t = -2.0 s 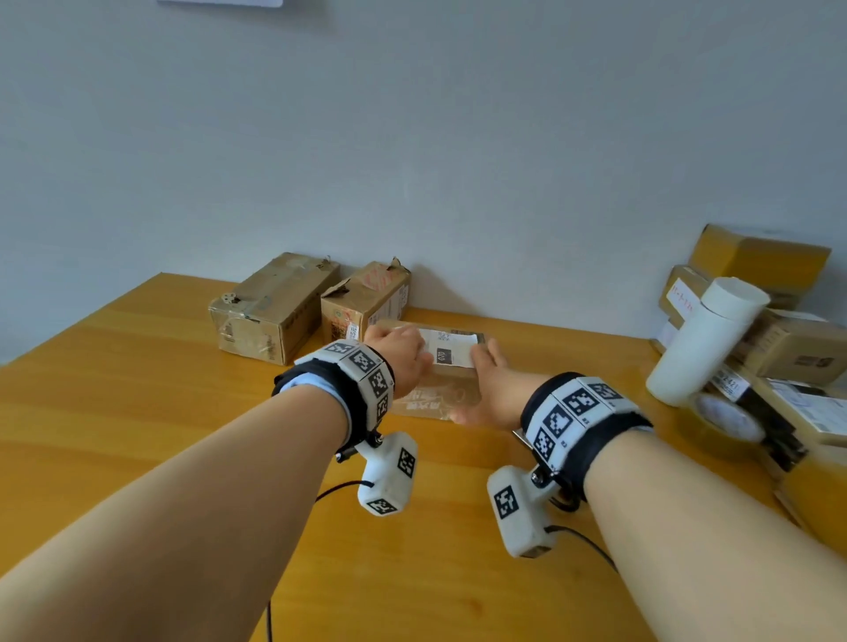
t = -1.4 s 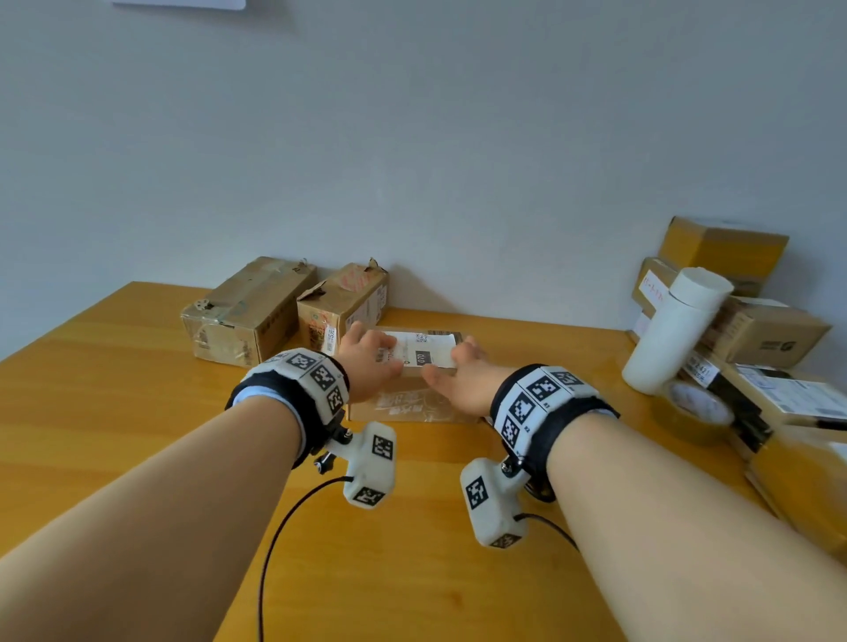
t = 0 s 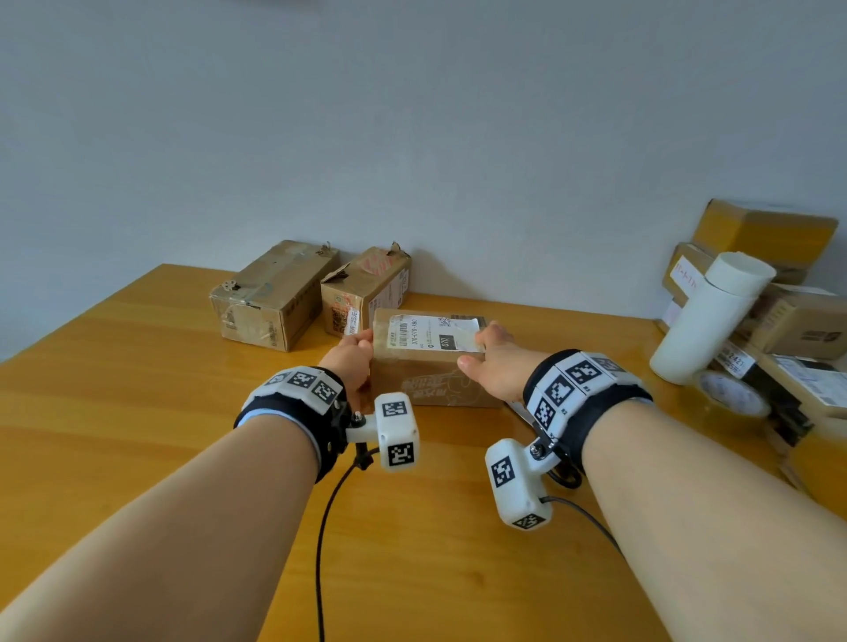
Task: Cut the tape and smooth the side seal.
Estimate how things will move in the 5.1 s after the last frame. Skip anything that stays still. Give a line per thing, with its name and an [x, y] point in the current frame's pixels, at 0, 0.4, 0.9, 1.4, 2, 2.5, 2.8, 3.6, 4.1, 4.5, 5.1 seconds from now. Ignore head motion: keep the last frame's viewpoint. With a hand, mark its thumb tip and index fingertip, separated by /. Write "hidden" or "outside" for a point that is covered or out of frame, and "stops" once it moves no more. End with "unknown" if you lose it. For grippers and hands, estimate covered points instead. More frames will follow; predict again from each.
small cardboard box with shipping labels: [427, 357] [429, 359] [430, 360] [441, 368] [443, 336] [448, 336] [451, 339] [448, 336] [457, 343] [434, 350] [437, 385]
left hand: [363, 337]/[369, 329] [392, 330]/[388, 344] [391, 341]/[385, 346] [391, 347]/[356, 332] [385, 359]/[385, 351] [385, 365]/[383, 350] [399, 351]/[386, 351] [381, 320]/[382, 339] [343, 290]/[379, 328] [368, 306]/[375, 340] [378, 368]/[363, 362]
right hand: [465, 357]/[483, 331] [466, 358]/[483, 332] [469, 354]/[486, 334] [483, 355]/[507, 324] [504, 338]/[522, 292] [522, 294]/[512, 309] [515, 332]/[512, 303] [525, 318]/[512, 297] [531, 348]/[523, 323] [511, 368]/[508, 324] [509, 353]/[522, 376]

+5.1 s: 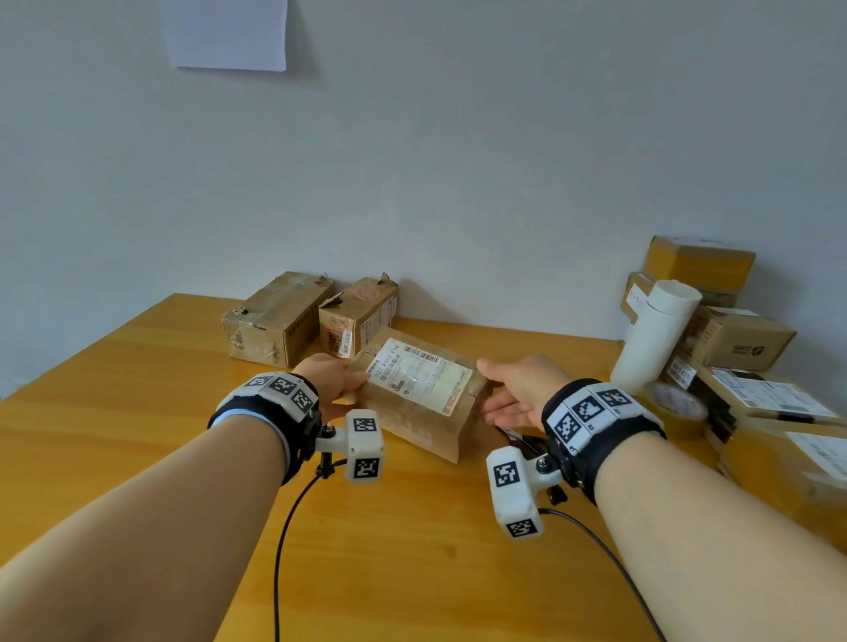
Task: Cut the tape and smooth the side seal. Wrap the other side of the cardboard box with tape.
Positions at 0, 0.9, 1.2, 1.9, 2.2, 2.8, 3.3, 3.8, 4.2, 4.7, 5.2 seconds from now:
small cardboard box with shipping labels: [418, 393] [420, 427] [421, 426] [423, 410] [425, 409] [432, 399] [435, 393] [445, 401] stops
brown packing tape roll: hidden hidden hidden hidden [563, 396] [563, 396] [527, 330] [499, 342] [493, 346] stops
left hand: [367, 378]/[355, 375] [420, 403]/[379, 357] [415, 401]/[385, 358] [441, 444]/[425, 364] [445, 430]/[429, 365] [453, 413]/[436, 358] [460, 409]/[437, 347] [442, 325]/[464, 317] [455, 313]/[451, 313] [450, 298]/[446, 309] [451, 296]/[455, 299]
right hand: [476, 363]/[490, 384] [466, 416]/[485, 424] [470, 416]/[481, 427] [463, 407]/[476, 423] [463, 400]/[481, 428] [574, 428]/[577, 415] [542, 335]/[536, 326] [518, 310]/[524, 318] [513, 310]/[514, 319] [508, 306]/[523, 330] [513, 309]/[527, 333]

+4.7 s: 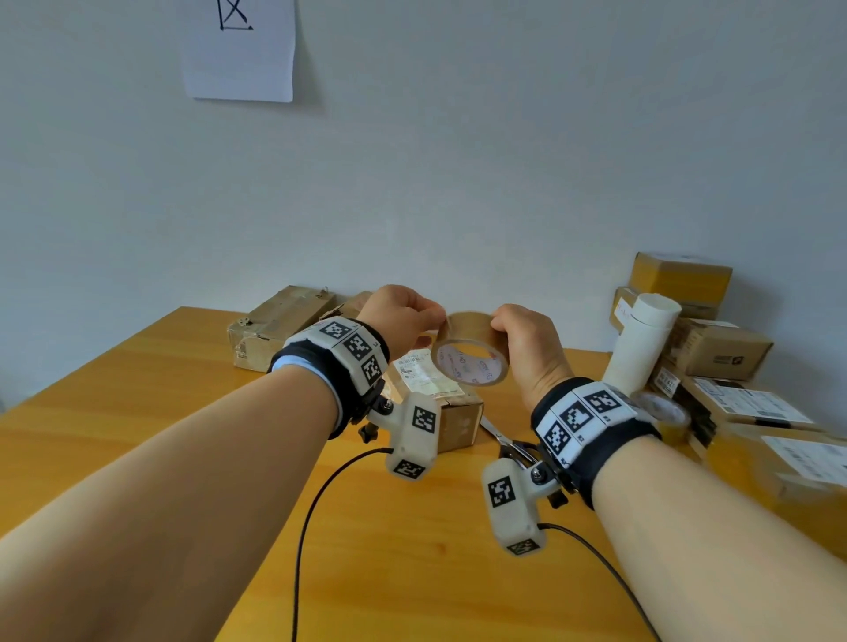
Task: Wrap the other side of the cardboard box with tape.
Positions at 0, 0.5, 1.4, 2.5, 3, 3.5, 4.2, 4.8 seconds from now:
brown packing tape roll: [470, 348] [474, 346] [488, 351] [483, 359] [498, 356] [500, 366] [476, 363] [495, 355]
left hand: [441, 308]/[437, 318] [442, 306]/[445, 309] [448, 321]/[453, 321] [441, 329]/[445, 339] [437, 334]/[441, 334] [445, 335]/[447, 336] [420, 322]/[425, 317] [439, 306]/[454, 359]
right hand: [493, 314]/[507, 337] [497, 317]/[510, 339] [515, 323]/[517, 335] [504, 324]/[516, 346] [516, 321]/[526, 347] [515, 331]/[527, 357] [482, 322]/[495, 354] [509, 317]/[519, 350]

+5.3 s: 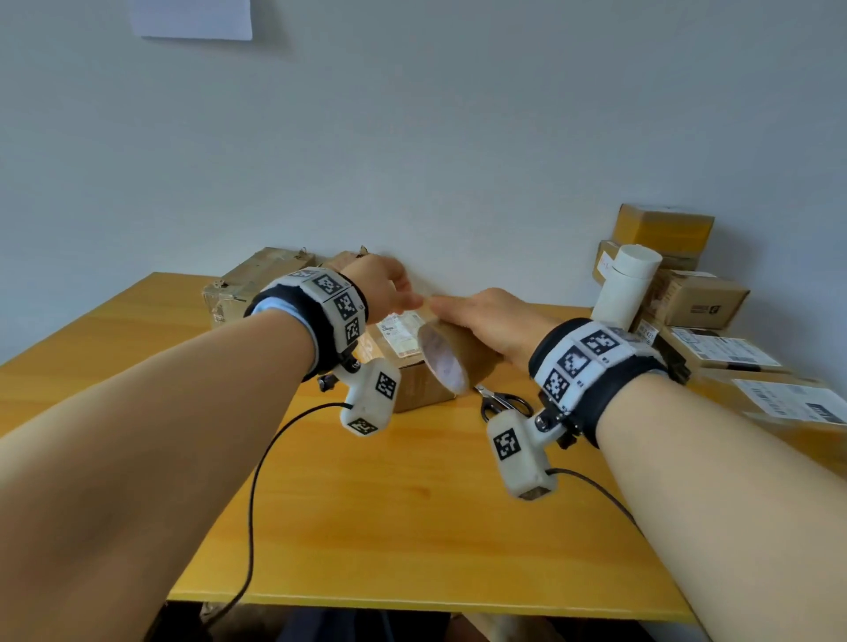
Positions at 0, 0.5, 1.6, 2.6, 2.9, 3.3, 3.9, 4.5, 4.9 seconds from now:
small cardboard box with shipping labels: [404, 357] [404, 357] [404, 357] [404, 357] [404, 352] [405, 352] [405, 349] [405, 351] [399, 313]
brown packing tape roll: [458, 355] [467, 423] [454, 424] [451, 426] [450, 425] [451, 428] [447, 425] [449, 424] [435, 310]
left hand: [422, 296]/[404, 297] [422, 324]/[411, 320] [419, 332]/[408, 329] [431, 339]/[433, 334] [433, 350]/[440, 335] [417, 365]/[436, 334] [411, 368]/[438, 334] [407, 394]/[441, 333] [402, 291]/[423, 272]
right hand: [427, 301]/[443, 332] [435, 363]/[449, 398] [423, 368]/[439, 401] [419, 371]/[441, 401] [416, 371]/[439, 399] [411, 374]/[442, 403] [416, 382]/[437, 402] [415, 375]/[428, 395] [438, 301]/[430, 308]

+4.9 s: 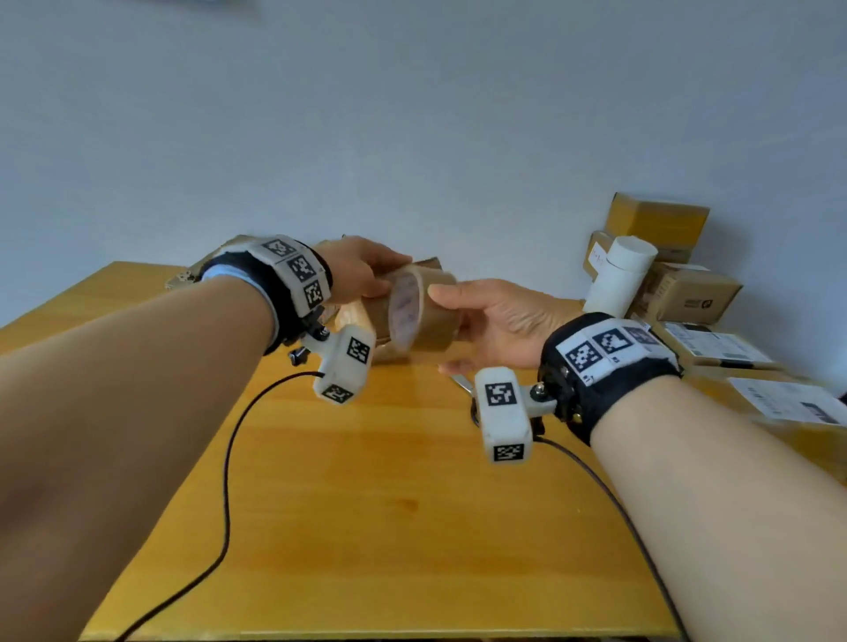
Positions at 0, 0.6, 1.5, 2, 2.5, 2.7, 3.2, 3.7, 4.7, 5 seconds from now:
small cardboard box with shipping labels: [384, 315] [399, 330] [396, 319] [400, 319] [398, 319] [398, 319] [403, 317] [397, 317] [389, 385] [390, 387]
brown packing tape roll: [423, 310] [421, 248] [453, 326] [443, 364] [422, 366] [420, 368] [421, 366] [417, 366] [395, 324] [392, 324]
left hand: [387, 287]/[409, 265] [422, 310]/[407, 272] [408, 291]/[385, 243] [412, 287]/[404, 251] [386, 300]/[410, 254] [426, 288]/[408, 256] [433, 287]/[408, 272] [407, 299]/[406, 264] [376, 352]/[377, 306] [388, 382]/[358, 286]
right hand: [427, 301]/[418, 307] [431, 209]/[419, 239] [454, 283]/[444, 310] [429, 312]/[436, 345] [411, 316]/[413, 349] [415, 314]/[416, 348] [419, 317]/[420, 347] [405, 306]/[412, 342] [395, 288]/[386, 328] [399, 282]/[385, 326]

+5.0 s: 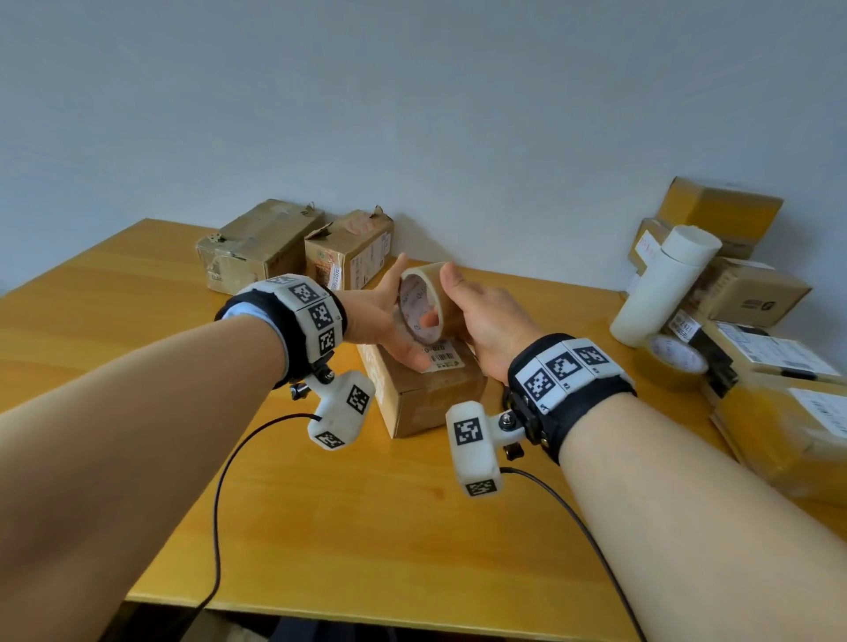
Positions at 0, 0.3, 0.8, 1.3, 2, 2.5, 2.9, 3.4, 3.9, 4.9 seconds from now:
small cardboard box with shipping labels: [422, 369] [421, 366] [421, 359] [419, 365] [421, 358] [434, 359] [424, 360] [415, 343] [456, 330] [456, 324]
brown packing tape roll: [430, 303] [426, 297] [426, 293] [437, 311] [479, 397] [475, 450] [469, 444] [474, 368] [472, 231] [474, 218]
left hand: [422, 364]/[394, 260] [427, 339]/[393, 261] [421, 359]/[388, 259] [418, 364]/[405, 268] [424, 369]/[429, 305] [429, 369]/[445, 326] [451, 375]/[441, 340] [432, 327]/[459, 318] [435, 275]/[450, 257] [496, 278]/[449, 248]
right hand: [442, 259]/[422, 304] [434, 254]/[415, 296] [438, 253]/[419, 301] [428, 264]/[429, 285] [455, 338]/[460, 363] [457, 386]/[464, 408] [455, 392]/[457, 414] [444, 305]/[444, 339] [460, 185]/[451, 217] [484, 190]/[473, 189]

